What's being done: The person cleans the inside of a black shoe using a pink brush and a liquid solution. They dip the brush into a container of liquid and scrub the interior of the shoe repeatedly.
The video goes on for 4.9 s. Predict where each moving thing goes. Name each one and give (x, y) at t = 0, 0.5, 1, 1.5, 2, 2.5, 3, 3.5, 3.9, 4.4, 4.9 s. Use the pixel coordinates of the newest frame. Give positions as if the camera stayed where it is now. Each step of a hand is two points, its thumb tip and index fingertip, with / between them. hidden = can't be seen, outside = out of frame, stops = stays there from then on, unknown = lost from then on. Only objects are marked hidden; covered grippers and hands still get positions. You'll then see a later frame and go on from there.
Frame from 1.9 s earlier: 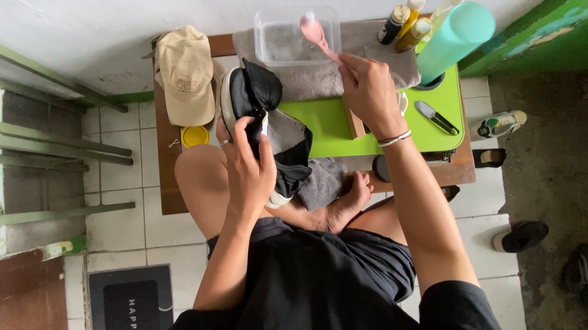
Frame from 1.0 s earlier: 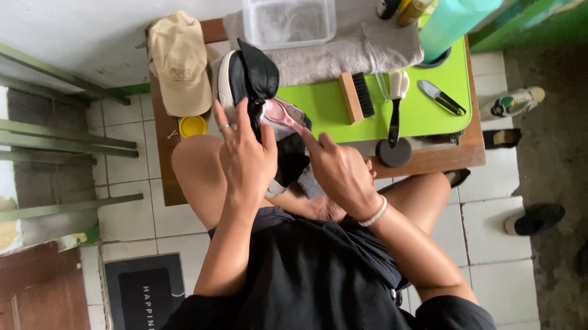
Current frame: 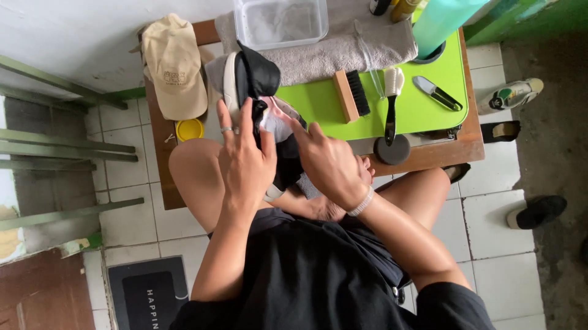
pink long-handled brush: (278, 112) (296, 125) (290, 138) (300, 144) (290, 144) (288, 150) (269, 114) (275, 118) (288, 150) (277, 124) (277, 112)
left hand: (262, 131)/(252, 101) (260, 131)/(245, 99) (259, 132)/(241, 96) (260, 135)/(244, 97) (256, 137)/(242, 99) (254, 138)/(239, 100) (254, 143)/(238, 103) (256, 147)/(244, 104) (254, 145)/(237, 106) (252, 148)/(237, 108) (261, 149)/(252, 107)
right hand: (308, 140)/(293, 122) (324, 156)/(311, 135) (316, 161)/(307, 149) (326, 165)/(316, 152) (316, 164)/(305, 154) (317, 175)/(305, 161) (287, 137)/(275, 116) (296, 139)/(284, 125) (316, 175)/(304, 158) (304, 148)/(289, 131) (305, 139)/(287, 113)

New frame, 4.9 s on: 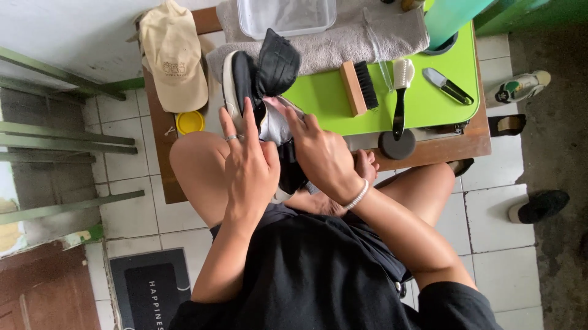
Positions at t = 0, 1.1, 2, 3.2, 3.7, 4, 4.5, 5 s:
black shoe with white sole: (266, 115) (266, 122) (262, 120) (260, 124) stops
pink long-handled brush: (278, 106) (284, 109) (269, 112) (272, 122) (264, 114) (272, 132) (269, 146) (266, 122)
left hand: (261, 145)/(252, 101) (253, 145)/(236, 102) (252, 147)/(235, 106) (240, 150)/(225, 108) (238, 146)/(225, 103) stops
right hand: (307, 134)/(289, 107) (316, 135)/(295, 109) (286, 133)/(274, 113) (296, 140)/(279, 123) (286, 136)/(271, 115) (307, 158)/(287, 137) (302, 166)/(285, 151) (298, 148)/(277, 123)

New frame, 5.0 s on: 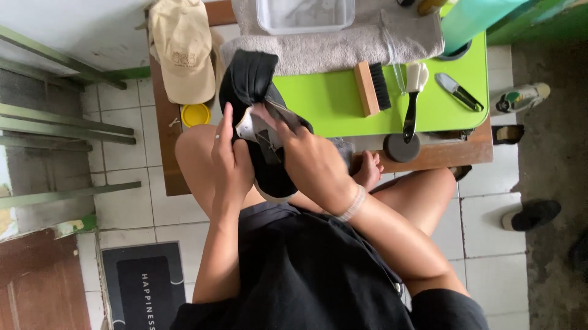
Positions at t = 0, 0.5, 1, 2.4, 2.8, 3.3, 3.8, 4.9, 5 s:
black shoe with white sole: (265, 126) (263, 126) (263, 122) (262, 124) (262, 125) (262, 123) (263, 123) (270, 134) (271, 138)
pink long-handled brush: (270, 120) (270, 111) (266, 110) (263, 111) (278, 139) (279, 140) (281, 142) (314, 152) (314, 154)
left hand: (238, 145)/(229, 103) (240, 146)/(234, 104) (242, 149)/(237, 109) (234, 142)/(240, 122) (226, 139)/(241, 151) (225, 132)/(235, 120) (231, 141)/(237, 125) (256, 107)/(268, 99) (261, 111)/(265, 102)
right hand: (301, 148)/(281, 123) (294, 134)/(284, 116) (290, 133)/(283, 126) (291, 134)/(278, 114) (319, 164)/(297, 146) (312, 155)/(306, 157) (298, 177)/(305, 160) (332, 176)/(331, 159) (335, 177)/(332, 162)

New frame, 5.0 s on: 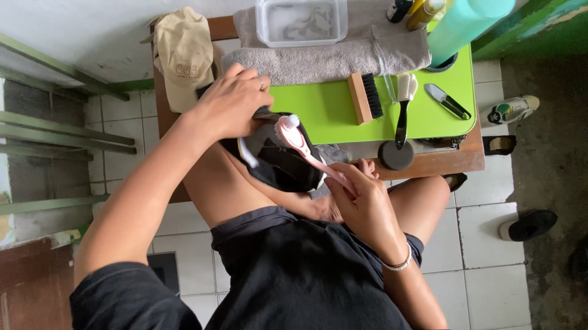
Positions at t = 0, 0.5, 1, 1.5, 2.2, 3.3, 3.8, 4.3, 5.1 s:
black shoe with white sole: (269, 143) (249, 143) (256, 94) (258, 101) (231, 127) (251, 157) (278, 162) (268, 130) (256, 123)
pink long-handled brush: (310, 158) (298, 160) (280, 136) (292, 134) (264, 112) (264, 92) (191, 102) (239, 34) (311, 19)
left hand: (260, 118)/(264, 109) (203, 141)/(216, 128) (236, 127)/(226, 117) (241, 129)/(216, 113) (233, 149)/(214, 133) (310, 210)/(294, 177) (212, 187)/(255, 166) (235, 143)/(256, 143) (228, 154)/(236, 136)
right hand: (329, 180)/(327, 165) (320, 181)/(318, 166) (304, 156)/(293, 142) (322, 155)/(310, 141) (273, 138)/(284, 137) (287, 130)/(297, 123) (254, 129)/(242, 108) (277, 60)/(249, 37) (337, 29)/(333, 25)

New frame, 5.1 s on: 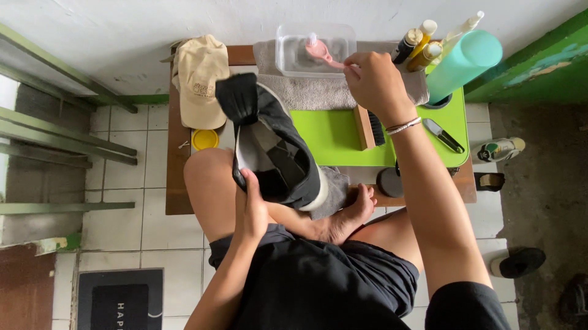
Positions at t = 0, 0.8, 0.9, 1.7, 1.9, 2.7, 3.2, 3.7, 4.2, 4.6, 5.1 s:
black shoe with white sole: (274, 145) (290, 135) (288, 134) (294, 137) (292, 136) (283, 132) (279, 133) (280, 133) (280, 134) (283, 134) (286, 131)
pink long-handled brush: (329, 60) (301, 158) (290, 153) (291, 140) (294, 143) (277, 131) (277, 145) (277, 146) (275, 136) stops
left hand: (247, 171)/(252, 156) (269, 155)/(253, 134) (270, 159)/(262, 142) (271, 86)/(272, 79) (280, 85)/(259, 70) (257, 119)/(254, 87) (253, 121)/(251, 94) (254, 120)/(250, 95) (255, 122)/(251, 99) stops
right hand: (351, 70)/(347, 67) (328, 177)/(321, 172) (320, 169)/(312, 166) (296, 140)/(289, 137) (295, 140)/(288, 140) (291, 143)/(284, 143) (290, 152)/(282, 154) (296, 157)/(290, 163) (294, 147)/(289, 152) (298, 155)/(288, 153) (296, 162)/(284, 150)

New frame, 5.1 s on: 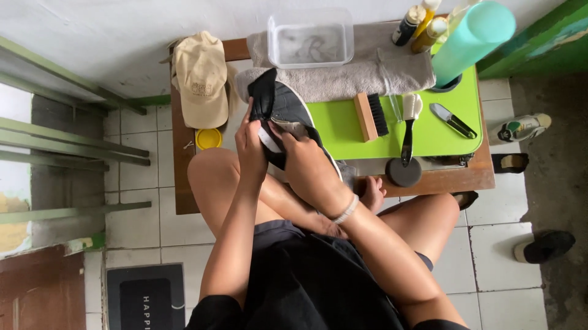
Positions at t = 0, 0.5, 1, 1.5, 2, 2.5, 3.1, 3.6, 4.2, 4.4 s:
pink long-handled brush: (275, 130) (274, 137) (288, 159) (280, 149) (274, 142) (274, 154) (284, 160) (292, 158) (284, 144) (281, 140)
left hand: (253, 123)/(250, 100) (254, 125)/(250, 102) (254, 125)/(254, 104) (253, 123)/(255, 102) (253, 125)/(256, 104) (251, 129)/(253, 108) (249, 129)/(252, 109) (244, 133)/(256, 119) (264, 129)/(257, 113) (300, 146)/(276, 119)
right hand: (299, 159)/(286, 147) (313, 169)/(296, 161) (325, 183)/(309, 172) (319, 176)/(301, 165) (303, 165)/(284, 157) (299, 166)/(288, 172) (321, 183)/(303, 172) (326, 186)/(314, 170) (319, 176)/(309, 167) (311, 170)/(304, 169)

